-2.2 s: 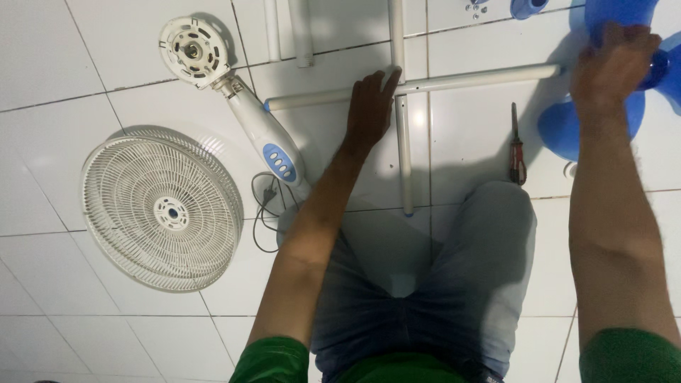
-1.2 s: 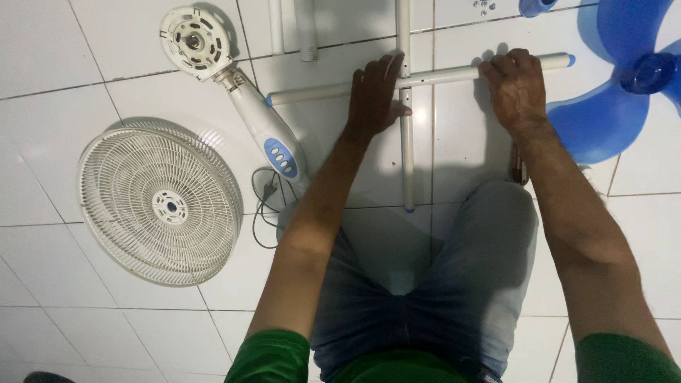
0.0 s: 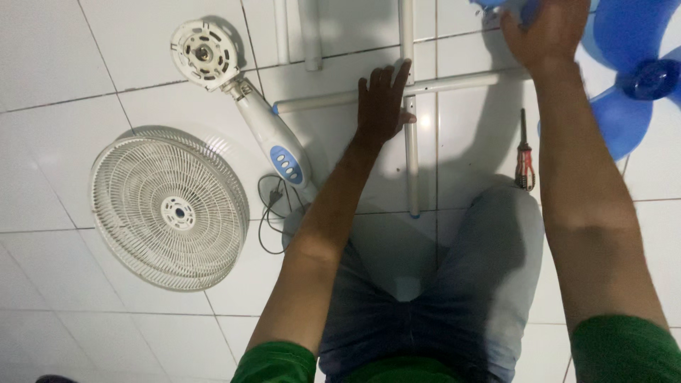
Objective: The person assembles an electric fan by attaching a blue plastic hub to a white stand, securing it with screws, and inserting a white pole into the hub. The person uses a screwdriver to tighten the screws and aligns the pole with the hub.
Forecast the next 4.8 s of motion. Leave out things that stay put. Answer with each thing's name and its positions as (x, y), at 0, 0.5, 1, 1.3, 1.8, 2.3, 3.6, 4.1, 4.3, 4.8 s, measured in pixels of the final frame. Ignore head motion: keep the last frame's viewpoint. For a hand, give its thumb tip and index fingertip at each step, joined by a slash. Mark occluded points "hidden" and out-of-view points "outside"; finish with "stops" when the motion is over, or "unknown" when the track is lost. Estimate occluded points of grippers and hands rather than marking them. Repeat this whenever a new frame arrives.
round blue plastic hub: hidden outside outside (472, 20) (437, 86) (461, 95) (422, 127) (415, 102) (412, 96) (411, 93)
left hand: (415, 122)/(406, 60) (414, 120)/(405, 59) (417, 121)/(405, 61) (434, 110)/(394, 61) (436, 123)/(412, 82) (379, 116)/(358, 89) (416, 157)/(400, 115) (412, 120)/(400, 89) (411, 117)/(399, 85) (408, 111)/(394, 81)

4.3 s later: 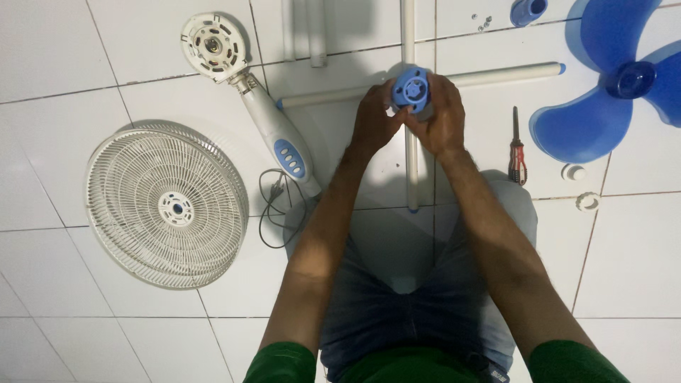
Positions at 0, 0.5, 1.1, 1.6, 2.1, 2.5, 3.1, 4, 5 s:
left hand: (410, 112)/(398, 80) (406, 106)/(392, 77) (411, 127)/(395, 95) (407, 110)/(394, 81) (405, 108)/(392, 81) (403, 108)/(389, 84) (407, 108)/(394, 79) (406, 109)/(398, 75) (407, 109)/(398, 75)
right hand: (404, 109)/(429, 74) (403, 103)/(428, 70) (408, 123)/(436, 93) (407, 117)/(435, 73) (414, 114)/(430, 78) (414, 117)/(429, 79) (403, 109)/(421, 74) (408, 122)/(416, 73) (415, 108)/(424, 71)

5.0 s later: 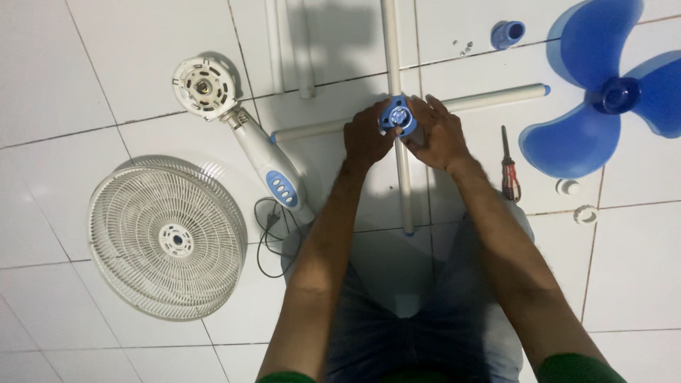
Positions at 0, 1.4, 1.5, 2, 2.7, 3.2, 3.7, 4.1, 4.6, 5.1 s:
red-handled screwdriver: hidden (514, 159) (517, 156) (483, 166) (453, 191) (456, 191) (464, 190) (454, 168) (427, 109) (421, 105)
small metal screw: hidden hidden hidden hidden (412, 143) (415, 143) (420, 147) (410, 139) (410, 95) (411, 98)
left hand: (399, 133)/(388, 100) (447, 54)/(448, 53) (448, 45)/(448, 48) (378, 128)/(379, 125) (408, 142)/(414, 136) (412, 146)/(417, 140) (420, 150)/(424, 144) (416, 145)/(417, 134) (416, 110)/(413, 95) (415, 108)/(412, 100)
right hand: (405, 133)/(411, 98) (508, 167)/(520, 168) (512, 164)/(522, 166) (482, 177)/(481, 162) (459, 196)/(463, 179) (461, 199)/(468, 182) (472, 197)/(488, 192) (476, 175)/(493, 164) (437, 105)/(453, 91) (427, 101)/(441, 88)

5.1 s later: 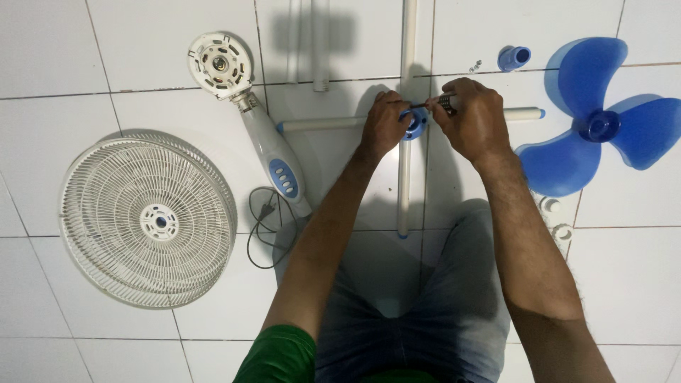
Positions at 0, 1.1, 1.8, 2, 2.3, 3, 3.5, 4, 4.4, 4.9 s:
red-handled screwdriver: (434, 103) (417, 101) (418, 100) (417, 100) (414, 103) hidden hidden hidden hidden hidden
left hand: (411, 117)/(409, 109) (417, 140)/(406, 103) (417, 141)/(402, 102) (418, 141)/(402, 102) (417, 141)/(401, 102) (418, 137)/(403, 101) stops
right hand: (432, 106)/(446, 95) (416, 100)/(431, 89) (417, 97)/(440, 89) (415, 90)/(444, 90) (414, 99)/(437, 92) (411, 103)/(436, 97) (413, 104)/(434, 93) (413, 108)/(431, 98) (413, 105)/(438, 101) (407, 109)/(430, 99)

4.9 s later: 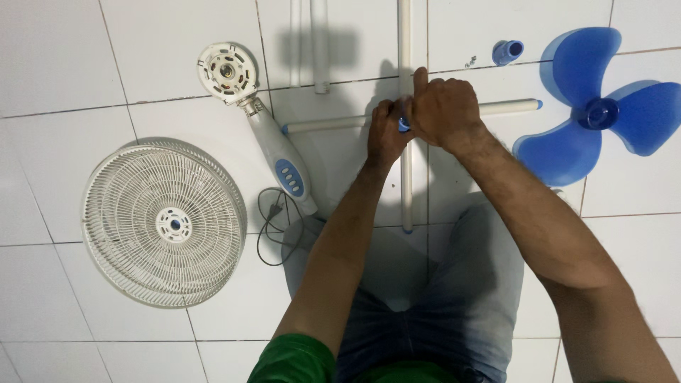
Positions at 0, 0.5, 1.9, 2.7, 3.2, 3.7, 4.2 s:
right hand: (407, 106)/(429, 96) (407, 100)/(433, 99) (419, 114)/(425, 96) (408, 111)/(418, 104) (406, 110)/(418, 102) (410, 112)/(423, 103) (489, 153)/(498, 138)

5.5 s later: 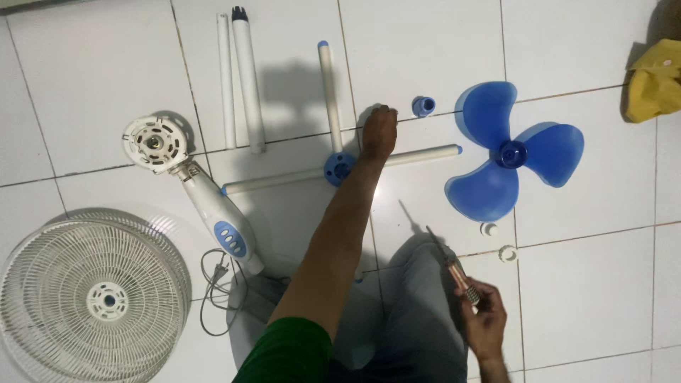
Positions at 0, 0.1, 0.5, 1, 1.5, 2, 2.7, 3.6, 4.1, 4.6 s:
red-handled screwdriver: (453, 268) (451, 270) (449, 242) (418, 221) (413, 225) (405, 226) (347, 178) (335, 184) stops
small metal screw: hidden hidden (391, 138) (369, 178) (367, 182) (362, 195) (339, 173) hidden hidden hidden
left hand: (392, 118)/(395, 117) (397, 116)/(398, 118) (389, 142)/(390, 140) (366, 182)/(372, 177) (364, 183)/(370, 178) (362, 200)/(364, 189) (339, 184)/(340, 172) (343, 184)/(341, 171) (344, 181)/(338, 167) (342, 175)/(340, 171)
right hand: (460, 293)/(470, 281) (458, 296)/(467, 284) (461, 270)/(469, 257) (442, 246)/(452, 232) (436, 248)/(446, 235) (425, 237)/(438, 225) (345, 181)/(359, 176) (335, 183)/(348, 177) (334, 179)/(348, 170) (333, 184)/(353, 176)

